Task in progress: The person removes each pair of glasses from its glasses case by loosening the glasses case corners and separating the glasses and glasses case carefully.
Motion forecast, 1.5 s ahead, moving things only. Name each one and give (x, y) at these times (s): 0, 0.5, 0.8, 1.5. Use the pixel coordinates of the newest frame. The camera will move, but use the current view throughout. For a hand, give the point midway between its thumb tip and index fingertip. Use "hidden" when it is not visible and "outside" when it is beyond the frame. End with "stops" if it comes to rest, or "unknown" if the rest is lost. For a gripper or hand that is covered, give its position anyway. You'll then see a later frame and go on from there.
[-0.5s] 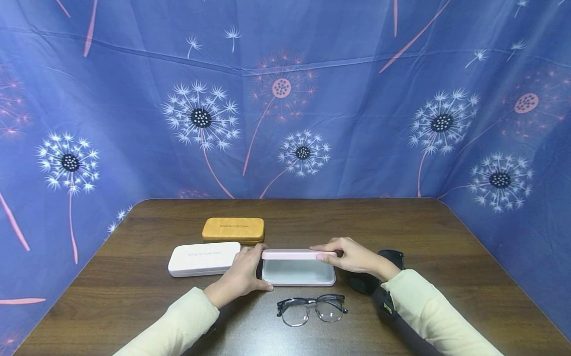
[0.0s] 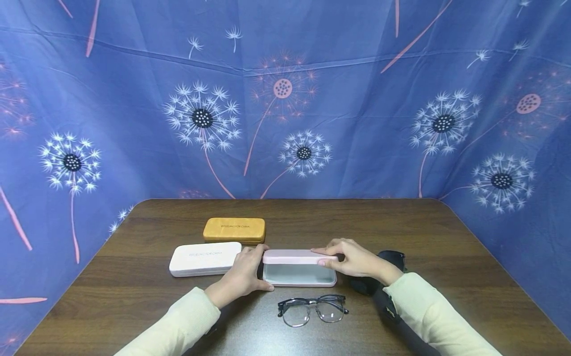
right hand: (321, 260) (321, 268) (320, 271) (320, 273)

